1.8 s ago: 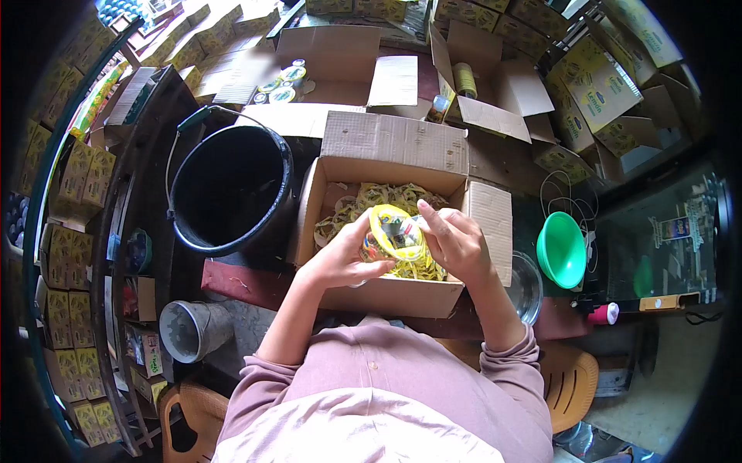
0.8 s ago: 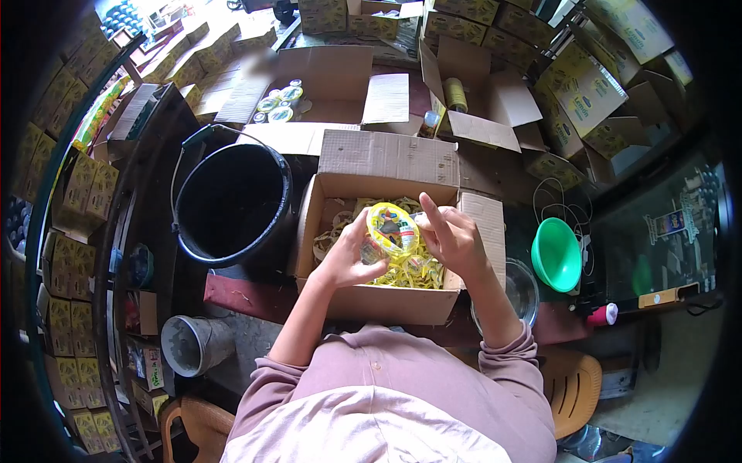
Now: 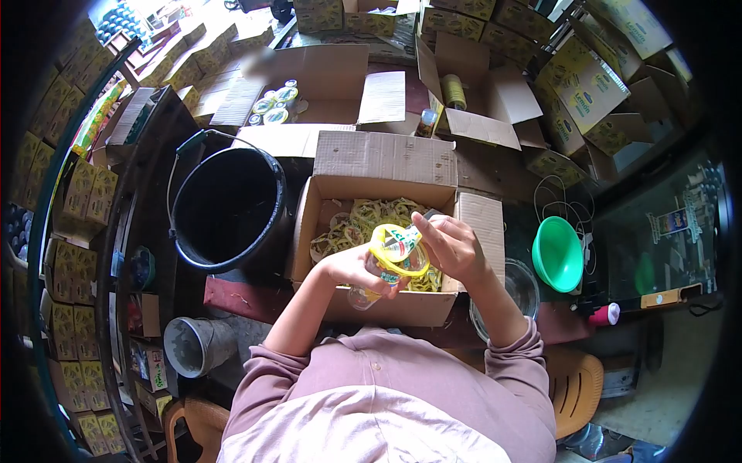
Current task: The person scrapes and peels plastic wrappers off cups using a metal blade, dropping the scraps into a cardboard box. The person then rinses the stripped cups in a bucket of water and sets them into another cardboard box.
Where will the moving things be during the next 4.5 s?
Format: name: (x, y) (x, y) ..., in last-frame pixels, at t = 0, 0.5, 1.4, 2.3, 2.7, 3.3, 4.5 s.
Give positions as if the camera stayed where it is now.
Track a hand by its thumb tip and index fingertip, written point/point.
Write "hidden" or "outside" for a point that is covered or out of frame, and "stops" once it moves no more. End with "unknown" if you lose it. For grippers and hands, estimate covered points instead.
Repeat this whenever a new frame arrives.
clear plastic cup with yellow rim: (386, 264) (380, 251) (402, 234) (397, 264) (393, 258) (377, 252) (349, 238)
metal blade: (429, 215) (430, 211) hidden (430, 207) (428, 219) (427, 234) (393, 237)
printed plastic lid film: (401, 241) (411, 225) (411, 228) (408, 219) (405, 190) hidden hidden
left hand: (389, 293)/(405, 277) (373, 254)/(408, 234) (404, 261)/(408, 223) (381, 290)/(416, 283) (381, 305)/(409, 268) (384, 279)/(390, 224) (376, 262)/(342, 211)
right hand: (417, 240)/(415, 210) (422, 240)/(418, 228) (435, 226)/(432, 198) (422, 230)/(422, 220) (438, 247)/(423, 214) (435, 246)/(432, 233) (393, 254)/(397, 242)

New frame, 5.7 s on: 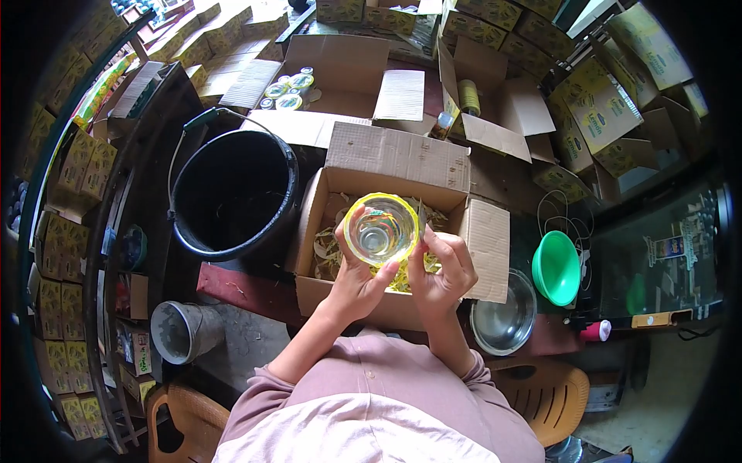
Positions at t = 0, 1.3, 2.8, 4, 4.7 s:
clear plastic cup with yellow rim: (380, 230) (390, 264) (385, 236) stops
metal blade: (422, 220) (414, 226) (428, 231) (434, 227) (427, 248)
left hand: (398, 264)/(358, 211) (404, 309)/(408, 237) (399, 270)/(385, 209) (399, 272)/(391, 213) (405, 275)/(387, 213)
right hand: (416, 242)/(424, 226) (419, 245)/(423, 230) (423, 253)/(432, 242) (423, 249)/(434, 236) (419, 261)/(428, 251)

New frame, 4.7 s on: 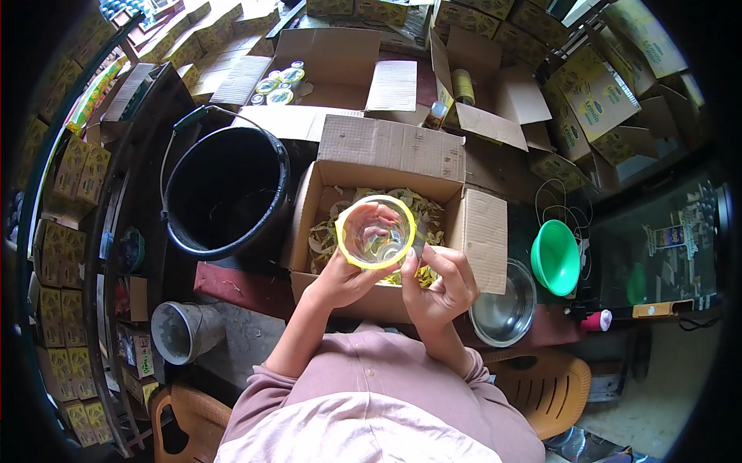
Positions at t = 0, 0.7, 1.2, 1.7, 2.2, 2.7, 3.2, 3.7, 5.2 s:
clear plastic cup with yellow rim: (377, 233) (385, 245) (388, 249) (387, 248) (392, 258) (387, 250) (391, 257) (388, 252) (388, 237)
metal blade: (420, 241) (431, 225) (433, 228) (432, 239) (434, 229) (431, 243) (433, 230) (432, 239) (430, 227)
left hand: (399, 268)/(378, 205) (398, 276)/(387, 219) (400, 284)/(394, 228) (401, 283)/(393, 225) (397, 294)/(398, 235) (405, 284)/(395, 227) (405, 290)/(402, 233) (403, 287)/(399, 232) (393, 270)/(378, 213)
right hand: (412, 254)/(421, 244) (420, 250)/(430, 238) (422, 253)/(433, 241) (422, 257)/(433, 249) (424, 253)/(435, 242) (422, 262)/(431, 255) (423, 254)/(434, 243) (422, 260)/(432, 252) (423, 252)/(431, 239)

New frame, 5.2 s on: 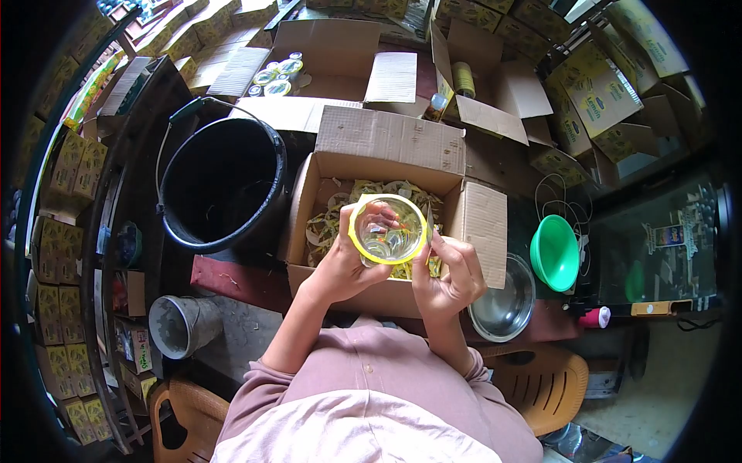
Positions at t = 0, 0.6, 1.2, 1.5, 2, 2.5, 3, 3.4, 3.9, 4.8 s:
clear plastic cup with yellow rim: (386, 229) (387, 235) (385, 238) (386, 236) (385, 242) (388, 232) (388, 239) (389, 230) (392, 237) (389, 244)
left hand: (391, 263)/(376, 205) (393, 269)/(381, 207) (403, 273)/(390, 211) (405, 269)/(391, 206) (396, 278)/(398, 221) (404, 259)/(393, 207) (397, 267)/(393, 215) (401, 260)/(395, 206) (396, 269)/(392, 212) (399, 276)/(399, 220)

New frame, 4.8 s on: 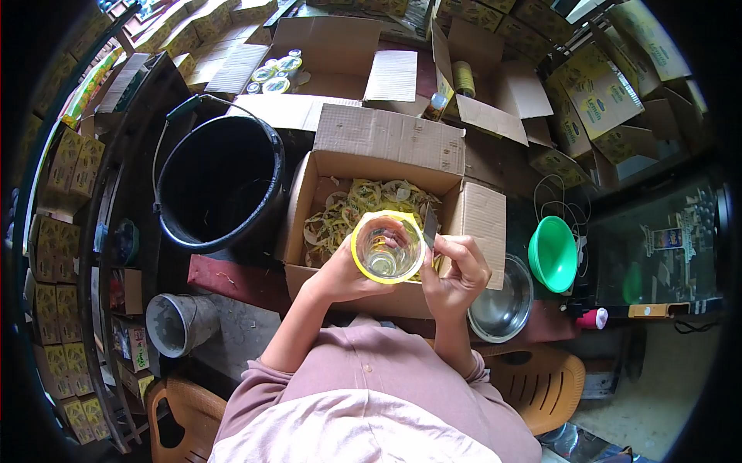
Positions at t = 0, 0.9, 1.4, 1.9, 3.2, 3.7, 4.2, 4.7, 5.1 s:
clear plastic cup with yellow rim: (388, 247) (381, 240) (381, 244) (386, 252) (382, 231) (386, 243) (383, 247) (388, 257) (375, 247)
left hand: (398, 279)/(399, 222) (397, 275)/(391, 218) (391, 278)/(391, 225) (393, 286)/(399, 229) (403, 261)/(382, 208) (402, 273)/(391, 220) (396, 279)/(395, 226) (397, 288)/(401, 234) (395, 285)/(391, 223)

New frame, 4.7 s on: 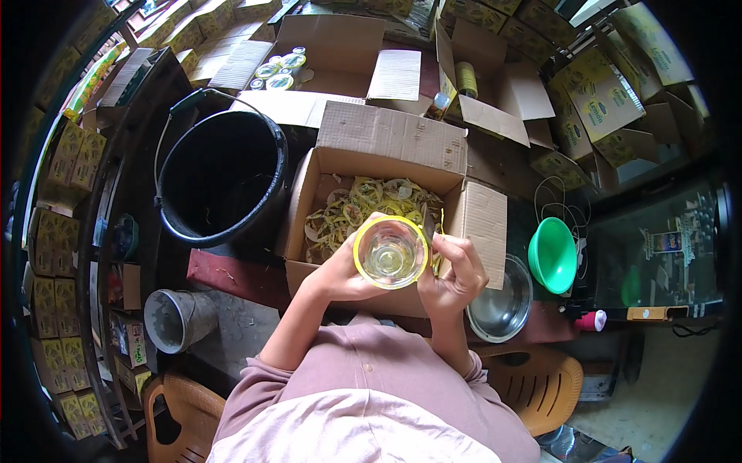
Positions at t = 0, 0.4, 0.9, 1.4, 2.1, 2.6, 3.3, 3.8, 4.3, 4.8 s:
clear plastic cup with yellow rim: (391, 252) (378, 243) (380, 242) (380, 238) (377, 237) (376, 239) (384, 247) (388, 255) (379, 248) (372, 237)
metal blade: (430, 226) (437, 229) (423, 236) (422, 239) (430, 234) (425, 236) (427, 233) (427, 230) (453, 213) (423, 236)
left hand: (400, 284)/(404, 230) (398, 281)/(395, 219) (400, 280)/(396, 218) (397, 271)/(387, 211) (382, 255)/(377, 207) (383, 253)/(379, 209) (399, 279)/(393, 216) (398, 292)/(401, 230) (395, 285)/(397, 224) (391, 271)/(385, 212)
right hand: (423, 250)/(431, 235) (426, 249)/(437, 241) (416, 254)/(424, 243) (427, 253)/(430, 244) (439, 248)/(438, 237) (439, 249)/(439, 239) (421, 254)/(429, 246) (424, 253)/(432, 242) (443, 232)/(453, 222) (428, 250)/(445, 203)

